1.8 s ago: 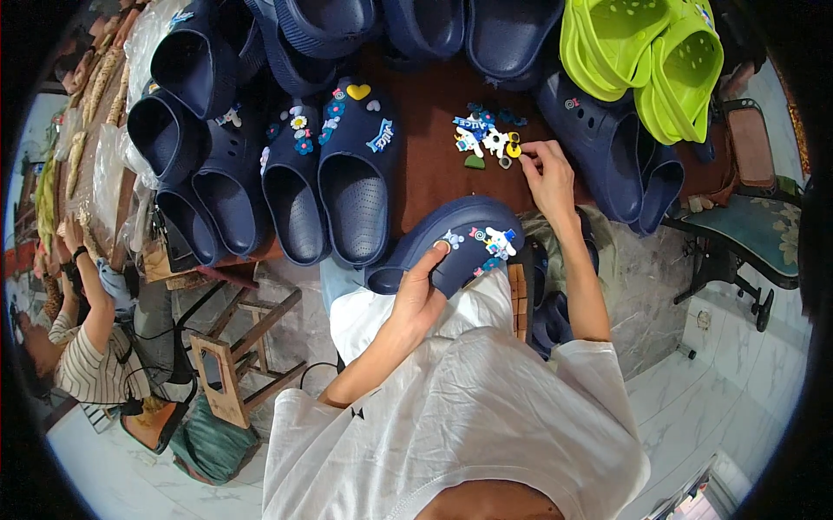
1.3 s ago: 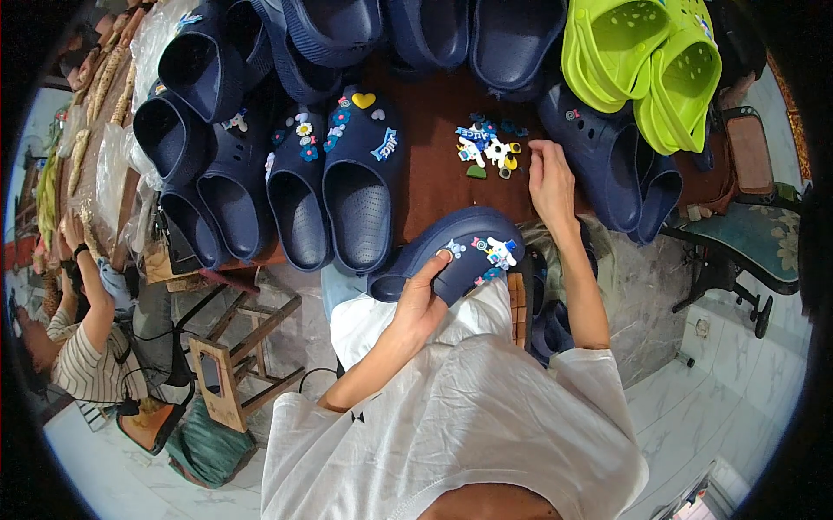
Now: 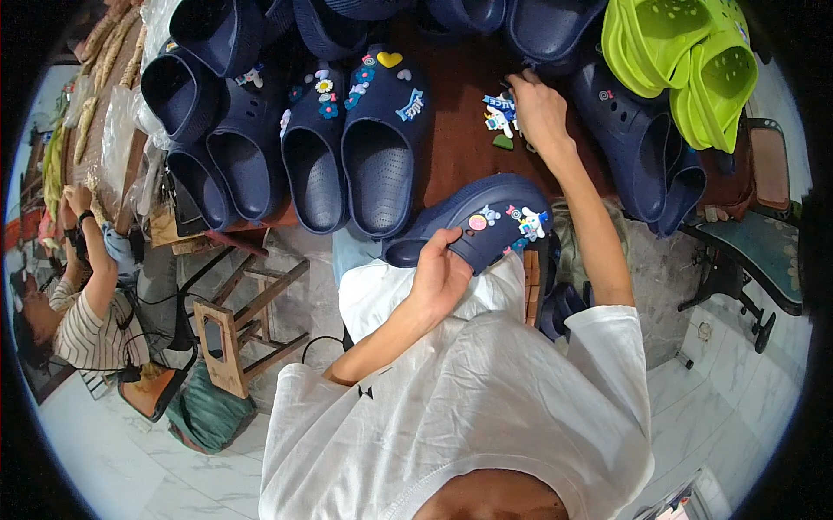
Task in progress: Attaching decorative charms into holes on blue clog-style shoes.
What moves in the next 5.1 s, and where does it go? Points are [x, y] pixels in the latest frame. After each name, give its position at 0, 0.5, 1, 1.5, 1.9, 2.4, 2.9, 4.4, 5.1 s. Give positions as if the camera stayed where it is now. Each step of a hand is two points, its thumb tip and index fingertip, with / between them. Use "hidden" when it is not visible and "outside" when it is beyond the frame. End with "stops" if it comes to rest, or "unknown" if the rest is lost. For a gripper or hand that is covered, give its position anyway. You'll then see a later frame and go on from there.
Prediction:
navy clog with many cartoon charms: [475, 225] [464, 225] [493, 207] [484, 206] [488, 218] [473, 226] [462, 234] [432, 222] [442, 192]
left hand: [456, 226]/[477, 216] [461, 228]/[470, 224] [471, 225]/[483, 220] [466, 225]/[474, 219] [464, 228]/[467, 223] [454, 231]/[467, 220] [460, 236]/[463, 217] [425, 223]/[439, 199] [391, 205]/[418, 185]
right hand: [517, 90]/[512, 79] [501, 194]/[493, 186] [489, 231]/[492, 222] [484, 232]/[489, 221] [496, 230]/[497, 220] [551, 202]/[555, 188] [519, 207]/[526, 173] [542, 177]/[547, 150] [509, 184]/[503, 147]

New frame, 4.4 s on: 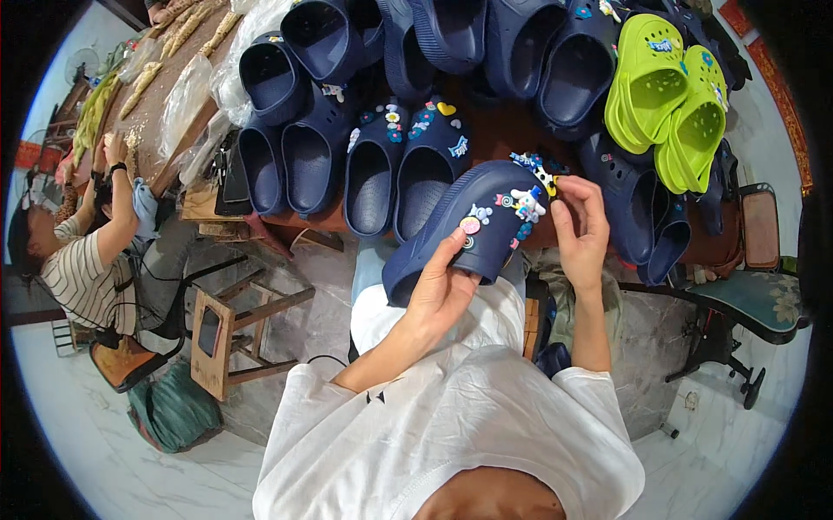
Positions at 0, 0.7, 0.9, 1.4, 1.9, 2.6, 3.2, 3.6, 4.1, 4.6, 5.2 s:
navy clog with many cartoon charms: [471, 225] [479, 208] [473, 197] [477, 174] [503, 148] [372, 15] [356, 3] [361, 12] stops
navy clog with yellow heart charm: [433, 156] [433, 156] [433, 156] [433, 156] [433, 156] [433, 156] [433, 156] [433, 156] [433, 156] [433, 168] [430, 191]
left hand: [463, 229]/[471, 219] [437, 213]/[455, 208] [422, 204]/[450, 200] [423, 201]/[460, 194] [396, 214]/[396, 199] [363, 109]/[350, 82] [371, 65]/[334, 42] [363, 65]/[333, 44] [360, 74]/[328, 54] [396, 204]/[382, 176] [398, 229]/[384, 203]
right hand: [553, 204]/[558, 184] [527, 213]/[523, 189] [503, 252]/[503, 205] [459, 266]/[477, 228] [511, 220]/[514, 188] [408, 35]/[405, 36] [398, 24]/[369, 30] [373, 68]/[367, 76] [465, 164]/[455, 155] [442, 206]/[469, 165] [440, 239]/[467, 194]

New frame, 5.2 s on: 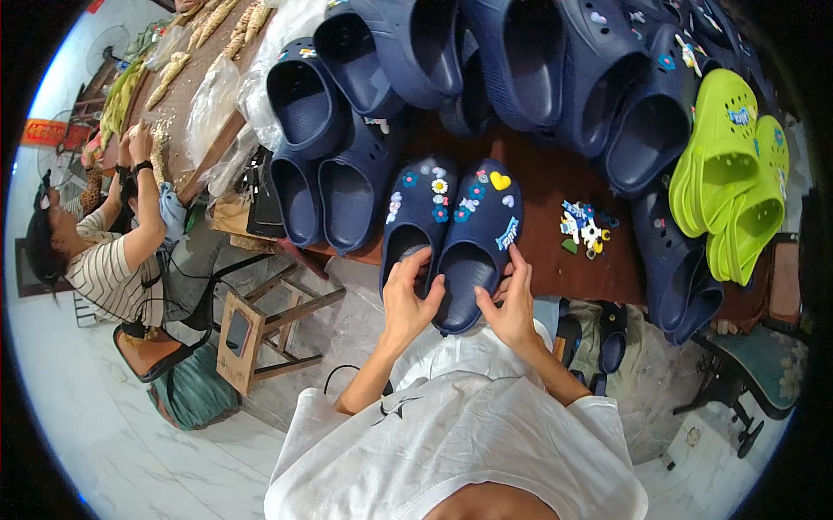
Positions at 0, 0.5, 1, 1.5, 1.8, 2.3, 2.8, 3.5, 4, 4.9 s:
navy clog with many cartoon charms: [416, 43] [416, 43] [416, 43] [416, 43] [416, 43] [411, 10] [416, 2] hidden hidden hidden
navy clog with white dog and yellow ring charms: [357, 60] [357, 60] [357, 60] [357, 60] [357, 60] [350, 43] [284, 67] [226, 156] [337, 200] [553, 282]
navy clog with yellow heart charm: [478, 242] [478, 229] [479, 222] [473, 230] stops
left hand: [441, 279]/[429, 251] [443, 251]/[430, 228] [355, 209]/[351, 192] [317, 174]/[294, 153] [350, 141]/[320, 109] [398, 115]/[387, 88] [308, 139]/[284, 108] [254, 290]/[229, 254] [309, 374]/[282, 339] [497, 374]/[520, 363]
right hand: [481, 291]/[515, 248] [480, 272]/[515, 230] [487, 260]/[518, 224] [475, 222]/[476, 195] [412, 147]/[404, 106] [422, 102]/[432, 55] [427, 94]/[441, 50] [379, 117]/[364, 99] [488, 214]/[486, 197] [581, 238]/[584, 213]

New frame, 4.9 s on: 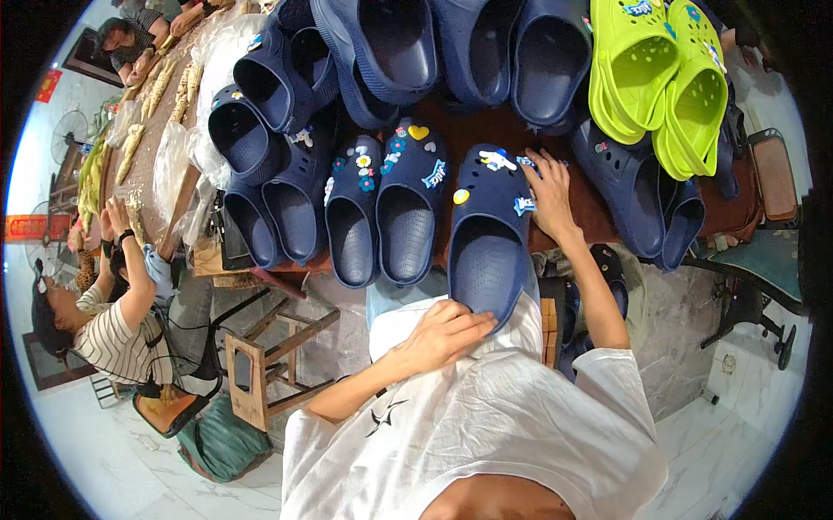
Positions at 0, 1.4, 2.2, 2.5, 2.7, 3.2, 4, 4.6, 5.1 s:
navy clog with white dog and yellow ring charms: [491, 231] [482, 214] [481, 217] stops
blue Alice lettering charm: [525, 205] [515, 213] [512, 219] stops
yellow ring charm: hidden hidden hidden hidden hidden hidden [552, 195] [531, 192] [515, 191]
left hand: [473, 342]/[491, 324] [509, 230]/[508, 219] [508, 239]/[506, 226] [504, 238]/[504, 228] [505, 236]/[502, 223] [509, 223]/[495, 210] [509, 232]/[495, 212] [507, 231]/[501, 214] [506, 239]/[505, 223]
right hand: [528, 188]/[522, 162] [521, 220]/[522, 203] [515, 227]/[515, 216] [519, 225]/[516, 213] [553, 211]/[549, 202] [544, 190]/[548, 178] [556, 199]/[561, 188] [533, 200]/[535, 190] [522, 195]/[519, 186]

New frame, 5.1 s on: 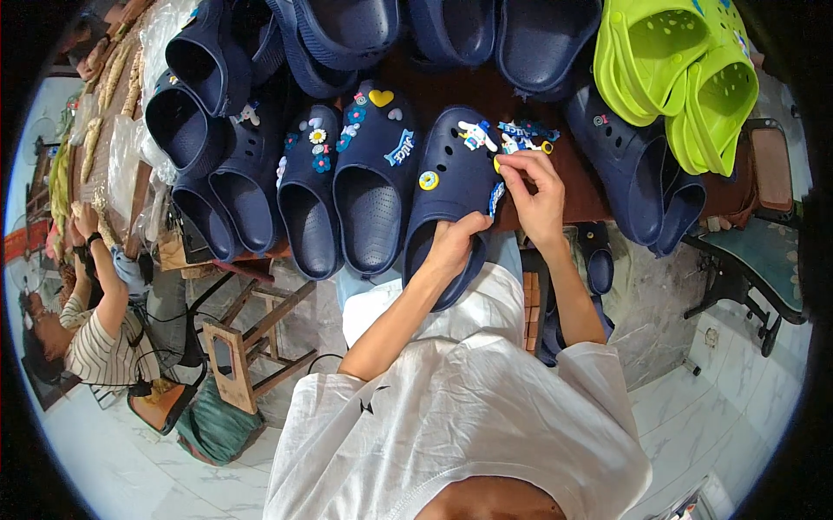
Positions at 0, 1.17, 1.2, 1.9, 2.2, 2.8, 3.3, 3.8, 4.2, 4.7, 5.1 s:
left hand: [486, 219]/[485, 199] [492, 237]/[490, 235] [492, 237]/[490, 236] [488, 234]/[487, 229] [487, 236]/[486, 215] [488, 234]/[489, 221] [483, 234]/[484, 209] [485, 219]/[480, 197] [469, 207]/[465, 194] [470, 207]/[456, 190] [498, 211]/[475, 189]
right hand: [505, 170]/[502, 159] [501, 166]/[502, 142] [500, 166]/[501, 140] [489, 169]/[492, 135] [496, 177]/[503, 158] [494, 172]/[501, 163] [496, 170]/[500, 158] [517, 186]/[515, 167] [499, 212]/[500, 194] [547, 186]/[547, 172] [536, 188]/[543, 174]

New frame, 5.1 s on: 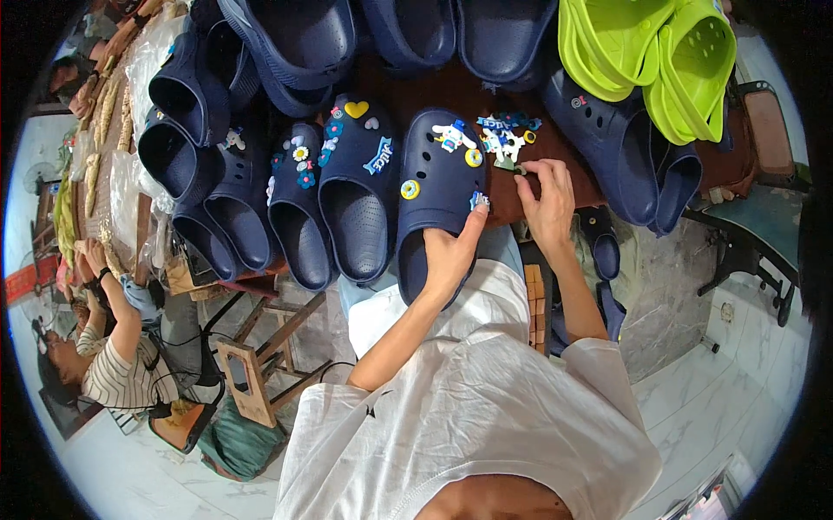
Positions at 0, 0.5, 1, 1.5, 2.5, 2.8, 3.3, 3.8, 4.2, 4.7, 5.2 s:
yellow ring charm: [474, 157] [480, 164] [483, 162] [487, 169] [488, 163] [468, 152] stops
small grey charm: [519, 170] [512, 181] [489, 185] [493, 191] [491, 193] [473, 177] stops
yellow ring charm: [530, 136] [530, 136] [530, 136] [530, 136] [530, 136] [530, 136] [530, 136] [530, 136] [529, 142] [529, 143] [527, 164]
left hand: [483, 207]/[460, 188] [475, 208]/[464, 194] [478, 208]/[469, 196] [482, 215]/[475, 204] [487, 206]/[489, 201] [472, 199]/[469, 184] [474, 206]/[468, 192] [461, 215]/[452, 192] [472, 214]/[457, 189] [467, 200]/[448, 184] [466, 201]/[449, 185]
right hand: [524, 179]/[529, 164] [519, 187]/[522, 176] [494, 195]/[498, 186] [494, 200]/[498, 181] [497, 200]/[498, 202] [482, 184]/[481, 175] [488, 188]/[484, 177] [533, 155]/[536, 137] [534, 154]/[536, 141] [530, 151]/[536, 138] [525, 173]/[530, 159]

